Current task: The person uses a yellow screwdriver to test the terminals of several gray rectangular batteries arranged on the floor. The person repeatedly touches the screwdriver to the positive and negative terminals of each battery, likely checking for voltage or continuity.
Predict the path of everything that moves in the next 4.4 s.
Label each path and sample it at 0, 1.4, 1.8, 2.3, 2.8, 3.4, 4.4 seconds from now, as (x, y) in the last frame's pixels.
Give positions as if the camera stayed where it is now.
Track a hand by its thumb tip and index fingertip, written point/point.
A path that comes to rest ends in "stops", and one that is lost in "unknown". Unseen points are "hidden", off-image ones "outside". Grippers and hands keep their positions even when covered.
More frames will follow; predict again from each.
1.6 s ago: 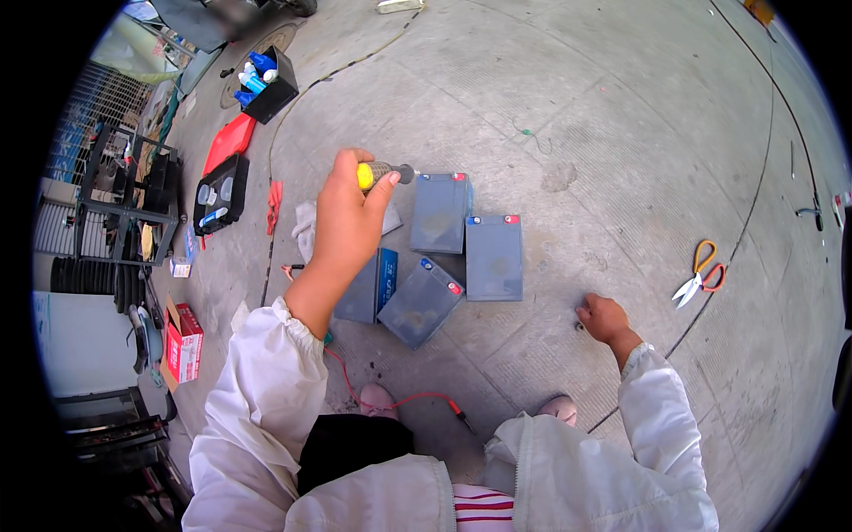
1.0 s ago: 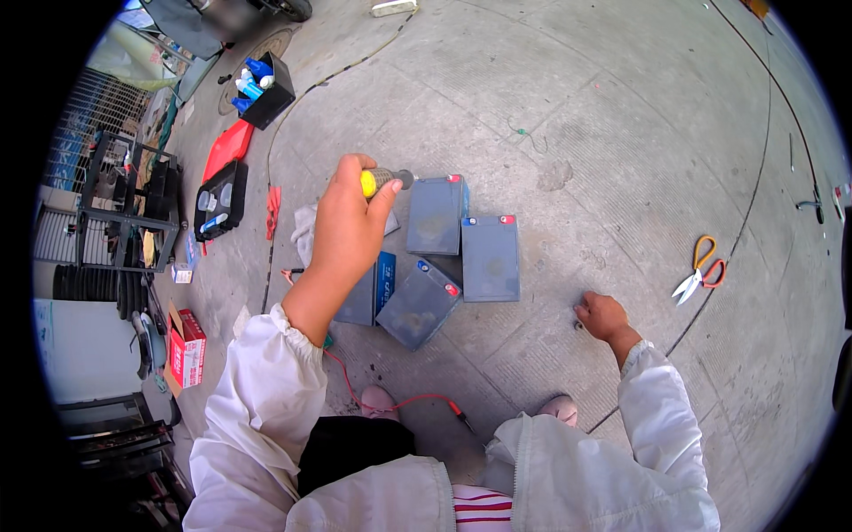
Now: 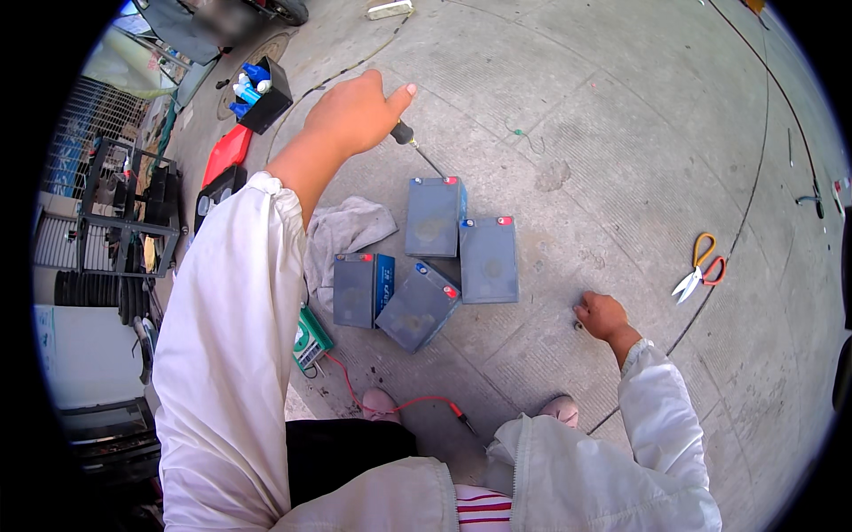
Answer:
left hand: (396, 97)/(374, 95) (402, 111)/(388, 93) (405, 123)/(380, 116) (395, 119)/(383, 101) (391, 109)/(377, 89) (405, 107)/(394, 89) (400, 108)/(395, 86)

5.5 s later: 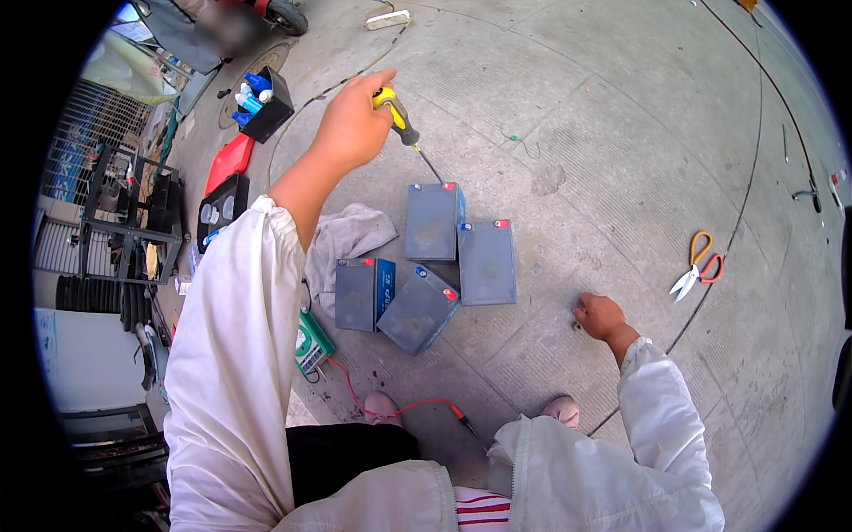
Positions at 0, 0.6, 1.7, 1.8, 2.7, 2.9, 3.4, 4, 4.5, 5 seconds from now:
yellow and gray screwdriver: (407, 134) (411, 135) (409, 138) (410, 136) (408, 139) (404, 140) (400, 143) (392, 137) (371, 152) (370, 154)
left hand: (395, 101)/(398, 71) (400, 107)/(397, 82) (397, 112)/(398, 89) (397, 110)/(400, 88) (404, 120)/(393, 99) (396, 123)/(383, 101) (388, 125)/(376, 102) (386, 124)/(364, 99) (361, 138)/(339, 122) (360, 139)/(339, 124)

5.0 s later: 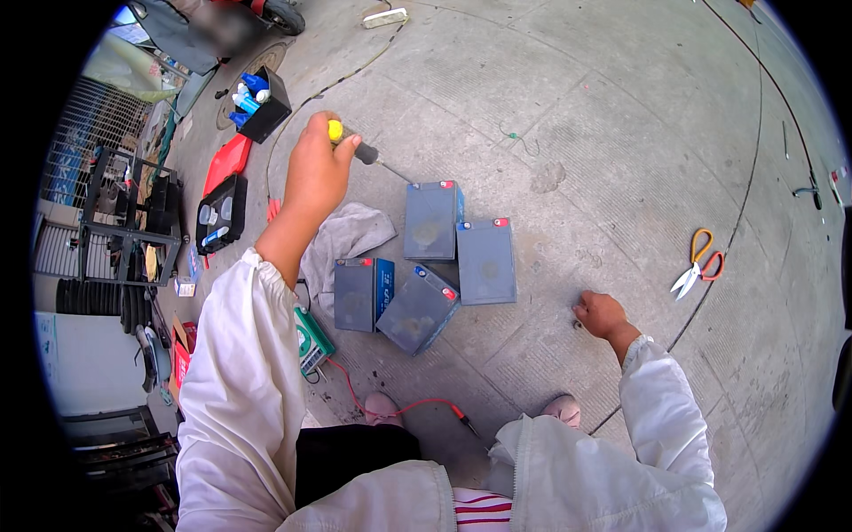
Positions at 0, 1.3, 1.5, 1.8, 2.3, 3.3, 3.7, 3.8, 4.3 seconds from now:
yellow and gray screwdriver: (366, 153) (371, 145) (372, 142) (371, 141) (372, 140) (373, 138) (373, 140) (375, 138) (368, 142)
left hand: (356, 138)/(334, 123) (362, 128)/(356, 115) (369, 119)/(363, 106) (364, 116)/(349, 97) (353, 117)/(354, 93) (360, 103)/(356, 83) (360, 114)/(357, 92) (363, 113)/(366, 90) (353, 114)/(356, 94)

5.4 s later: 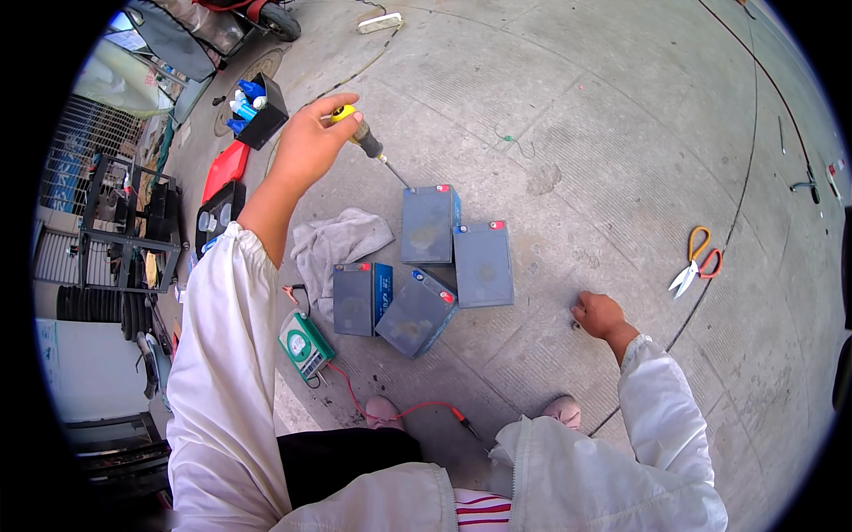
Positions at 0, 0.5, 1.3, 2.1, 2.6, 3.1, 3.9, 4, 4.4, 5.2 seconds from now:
left hand: (359, 116)/(354, 100) (354, 127)/(353, 109) (347, 132)/(353, 100) (356, 117)/(350, 105) (358, 125)/(355, 103) (347, 127)/(353, 94) (357, 126)/(356, 107) (355, 127)/(355, 103) (364, 129)/(359, 107) (358, 133)/(350, 112)

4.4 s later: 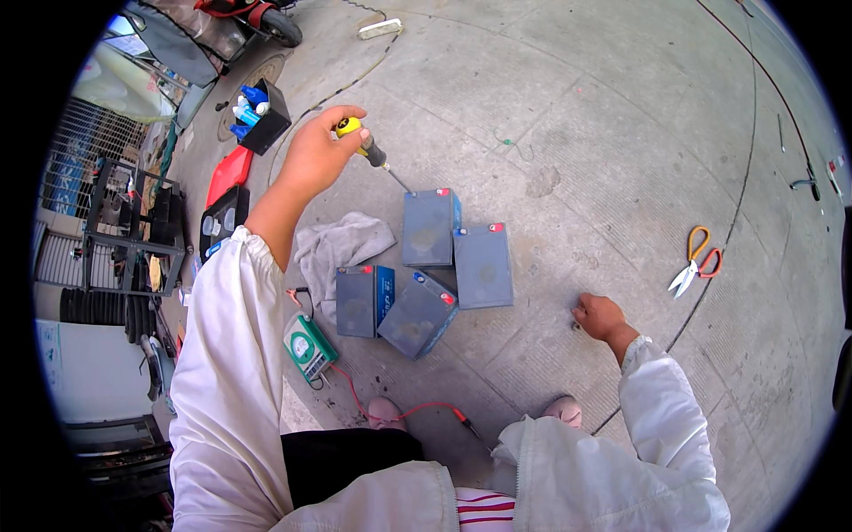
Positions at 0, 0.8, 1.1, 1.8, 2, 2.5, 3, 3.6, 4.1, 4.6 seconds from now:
yellow and gray screwdriver: (374, 154) (371, 157) (370, 159) (286, 280) (287, 278) (286, 279) (288, 280) (314, 257) (298, 256) (306, 252)
left hand: (365, 135)/(360, 114) (359, 139)/(351, 118) (363, 144)/(354, 124) (263, 284)/(250, 266) (266, 284)/(254, 265) (264, 285)/(253, 267) (268, 285)/(256, 265) (310, 266)/(301, 238) (321, 272)/(314, 243) (333, 270)/(328, 244)
right hand: (575, 311)/(584, 310) (576, 314)/(585, 311) (577, 314)/(585, 312) (580, 317)/(588, 313) (582, 317)/(591, 313) (582, 318)/(592, 312) (583, 317)/(592, 312) (494, 252)/(494, 233) (309, 277)/(286, 261) (293, 283)/(279, 261)

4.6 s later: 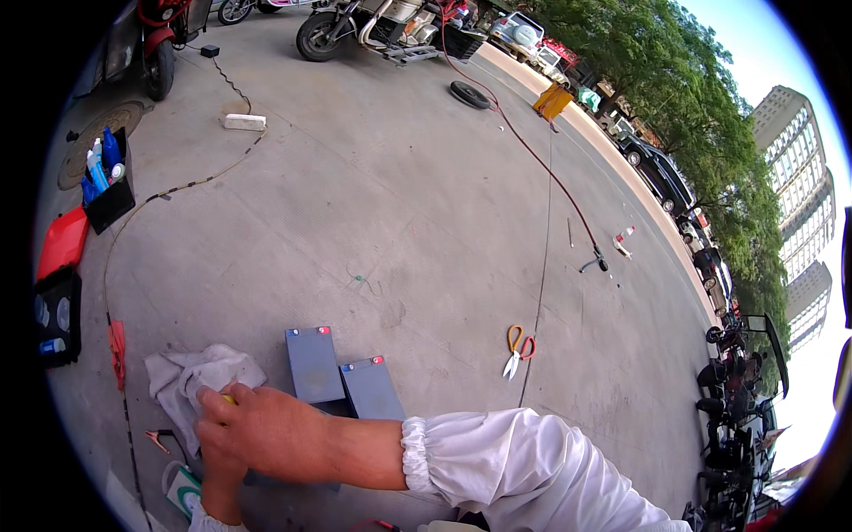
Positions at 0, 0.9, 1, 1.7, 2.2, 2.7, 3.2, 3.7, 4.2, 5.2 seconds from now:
yellow and gray screwdriver: (229, 400) (222, 420) (223, 420) (223, 424) (235, 411) (235, 409) (227, 416) (237, 407) (221, 420) (211, 410)
left hand: (250, 417)/(236, 388) (273, 456)/(256, 440) stops
right hand: (243, 441)/(224, 417) (221, 420)/(219, 392) (226, 421)/(220, 394) (230, 429)/(221, 401) (245, 404)/(229, 377) (244, 400)/(228, 373) (232, 414)/(220, 382) (245, 399)/(232, 372) (223, 421)/(216, 384) (223, 406)/(218, 382)

